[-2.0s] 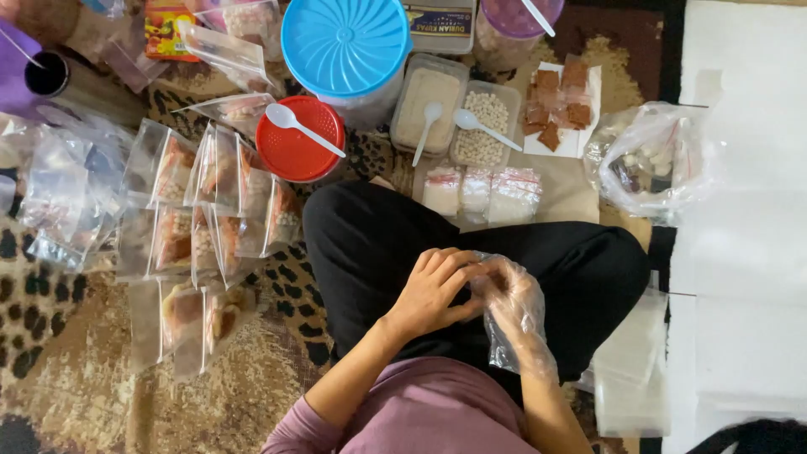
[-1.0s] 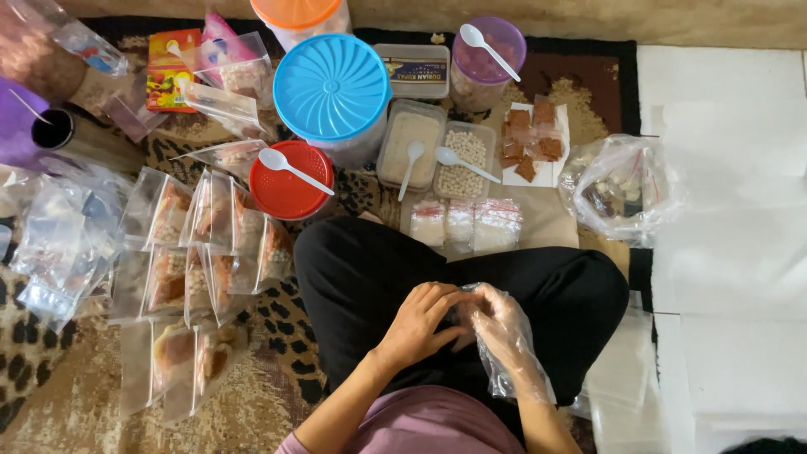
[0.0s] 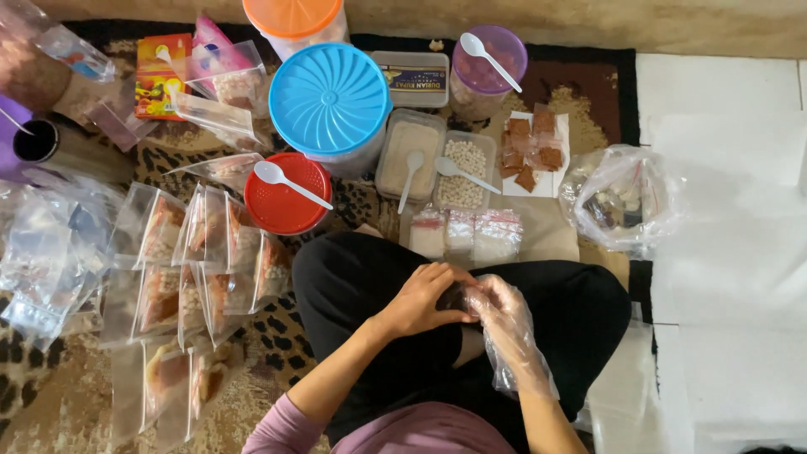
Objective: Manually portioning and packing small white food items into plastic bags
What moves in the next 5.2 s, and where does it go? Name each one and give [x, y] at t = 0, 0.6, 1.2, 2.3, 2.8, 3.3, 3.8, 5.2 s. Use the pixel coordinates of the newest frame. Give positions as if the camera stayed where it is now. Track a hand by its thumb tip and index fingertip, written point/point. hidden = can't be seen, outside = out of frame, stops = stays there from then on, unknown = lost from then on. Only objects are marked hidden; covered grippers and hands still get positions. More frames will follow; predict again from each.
small clear zip bag: [459, 293] [414, 172] [405, 167] [420, 182] [421, 184] [421, 182] [451, 201] [454, 195]
white plastic spoon: [464, 174] [464, 174] [467, 189] [460, 193] [459, 193] [466, 189] [481, 195] [504, 167]
clear rectangular container lid: [464, 172] [464, 172] [464, 172] [464, 172] [464, 172] [460, 164] [467, 168] [461, 128]
left hand: [476, 325]/[472, 284] [422, 174]/[413, 163] [418, 166]/[406, 157] [410, 167]/[422, 165] [413, 167]/[422, 165] [416, 168]/[422, 167] [458, 201]/[450, 200] [462, 201]/[450, 190]
right hand: [466, 291]/[466, 298] [461, 208]/[467, 181] [460, 214]/[460, 195] [452, 206]/[455, 196] [460, 202]/[460, 198] [452, 198]/[461, 194] [474, 194]/[477, 210] [480, 174]/[489, 171]

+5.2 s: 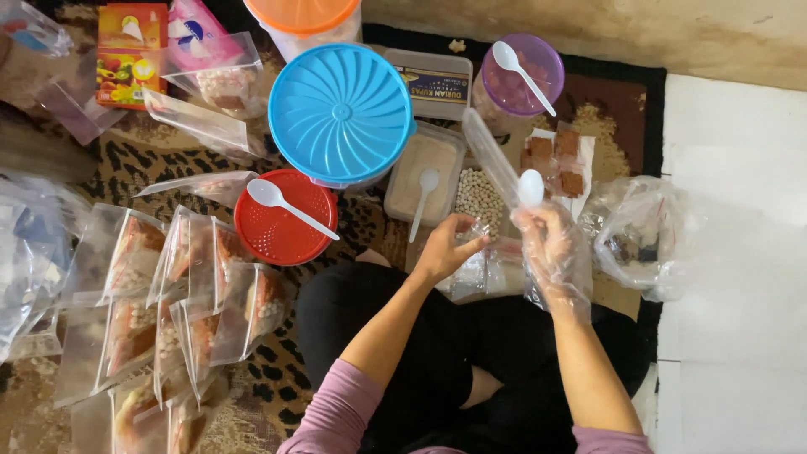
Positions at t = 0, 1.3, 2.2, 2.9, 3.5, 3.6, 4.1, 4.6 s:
small clear zip bag: [477, 232] [460, 214] [456, 207] [474, 219] stops
white plastic spoon: [532, 202] hidden [508, 229] [548, 227] [521, 229] [515, 230] [513, 235] [506, 231]
clear rectangular container lid: [493, 160] [428, 170] stops
left hand: [488, 242]/[472, 224] [470, 210]/[462, 207] [468, 205]/[458, 192] [487, 232]/[478, 202] [498, 241]/[489, 209] [497, 241]/[487, 209] [501, 245]/[490, 195] [502, 239]/[490, 201]
right hand: [512, 216]/[523, 214] [523, 249]/[518, 243] [531, 225]/[514, 219] [592, 233]/[568, 222] [544, 220]/[520, 220] [535, 220]/[516, 218] [523, 235]/[511, 231] [512, 236]/[501, 229]

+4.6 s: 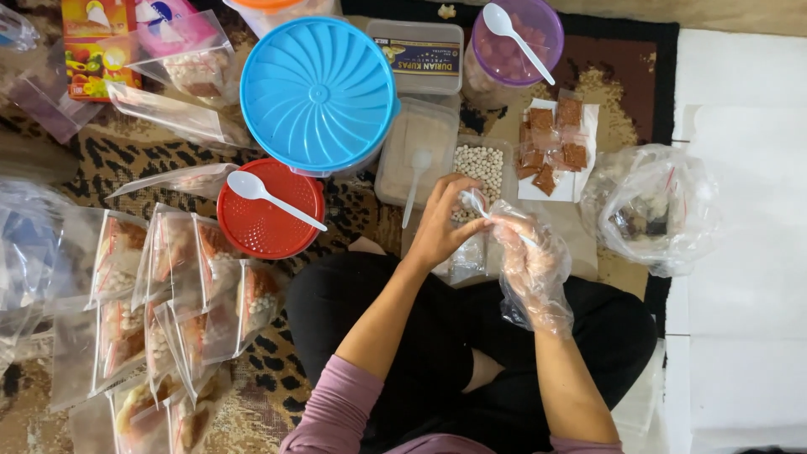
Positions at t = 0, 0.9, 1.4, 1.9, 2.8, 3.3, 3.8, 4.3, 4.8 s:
small clear zip bag: [468, 206] [441, 189] [444, 190] [453, 196] [459, 200] [466, 207] [453, 196] [455, 197] [467, 206]
white plastic spoon: [494, 218] [516, 211] [509, 214] [509, 218] [538, 212] [516, 214] [501, 215] [517, 215] [525, 209]
left hand: [495, 224]/[481, 184] [464, 191]/[437, 162] [466, 194]/[440, 163] [477, 206]/[452, 170] [477, 213]/[461, 174] [484, 222]/[472, 182] [475, 209]/[456, 170] [474, 209]/[457, 171] [479, 222]/[470, 181]
right hand: [501, 224]/[490, 216] [524, 206]/[527, 207] [532, 215]/[517, 209] [532, 214]/[518, 210] [580, 208]/[556, 203] [534, 211]/[522, 207] [520, 212]/[508, 207] [557, 219]/[540, 215] [561, 199]/[540, 199]

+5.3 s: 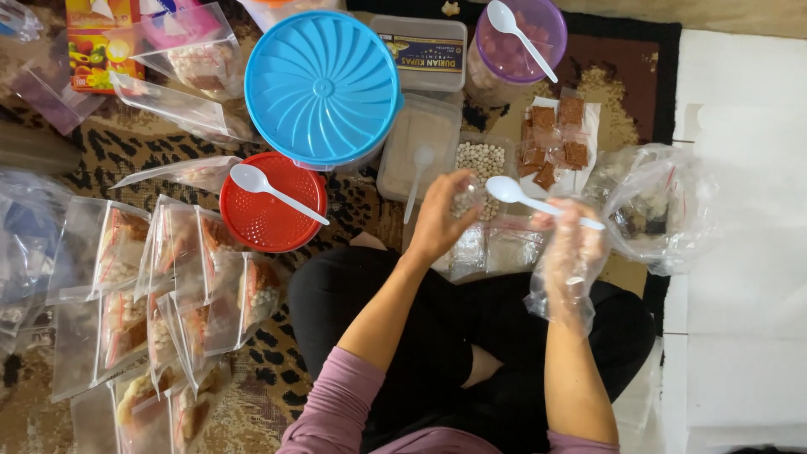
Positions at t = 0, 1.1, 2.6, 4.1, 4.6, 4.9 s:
white plastic spoon: [540, 206] [508, 213] [544, 214] [523, 222] [521, 211] [511, 209]
left hand: [483, 210]/[473, 175] [479, 203]/[460, 166] [483, 214]/[474, 174] [476, 201]/[459, 163] stops
right hand: [568, 203]/[551, 201] [528, 210]/[514, 205] [588, 216]/[569, 206] [513, 217]/[510, 212] [535, 202]/[535, 201] [534, 205]/[518, 199]

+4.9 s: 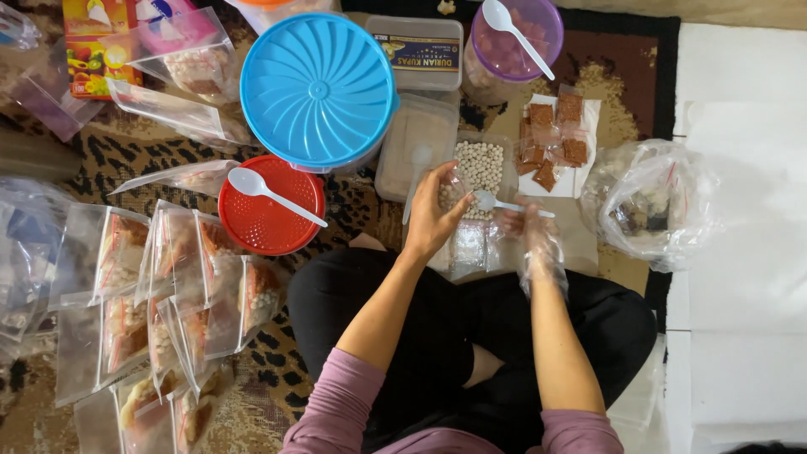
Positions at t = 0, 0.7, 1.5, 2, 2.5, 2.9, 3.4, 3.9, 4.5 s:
small clear zip bag: [454, 189] [464, 197] [469, 202] [470, 205] [467, 202] [456, 190] stops
white plastic spoon: [509, 207] [538, 212] [521, 210] [520, 209] [533, 209] [479, 194] [474, 178] stops
clear rectangular container lid: [417, 148] [417, 148] [417, 148] [417, 148] [417, 148] [417, 148] [417, 148] [456, 173] [482, 173]
left hand: [473, 200]/[455, 162] [477, 209]/[465, 169] [485, 216]/[477, 174] [485, 219]/[480, 179] [482, 215]/[474, 174] [474, 200]/[458, 162] [476, 199]/[461, 161] [471, 198]/[454, 159] [468, 195]/[450, 157]
right hand: [532, 202]/[516, 197] [574, 209]/[554, 205] [547, 216]/[530, 207] [549, 209]/[529, 202] [571, 209]/[545, 204] [491, 230]/[474, 206] [488, 190]/[484, 182] [453, 169]/[447, 168] [509, 221]/[513, 214]

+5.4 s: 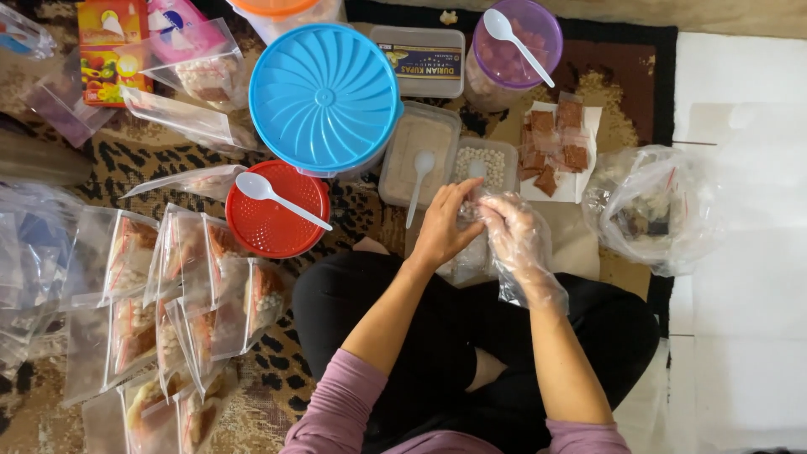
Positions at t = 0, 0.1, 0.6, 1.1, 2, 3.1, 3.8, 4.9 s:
small clear zip bag: [472, 209] [470, 207] [485, 203] [496, 201] [483, 209] [481, 208] stops
left hand: [482, 225]/[482, 180] [487, 223]/[478, 174] [491, 215]/[491, 195] [489, 219]/[484, 202] [497, 226]/[492, 203] [494, 219]/[497, 217] [492, 213]/[499, 214] [483, 205]/[495, 201]
right hand: [482, 211]/[481, 205] [484, 211]/[482, 205] [505, 208]/[498, 206] [521, 197]/[517, 197] [507, 205]/[500, 207] [503, 206]/[489, 205] [494, 203]/[485, 209] [490, 199]/[487, 207]

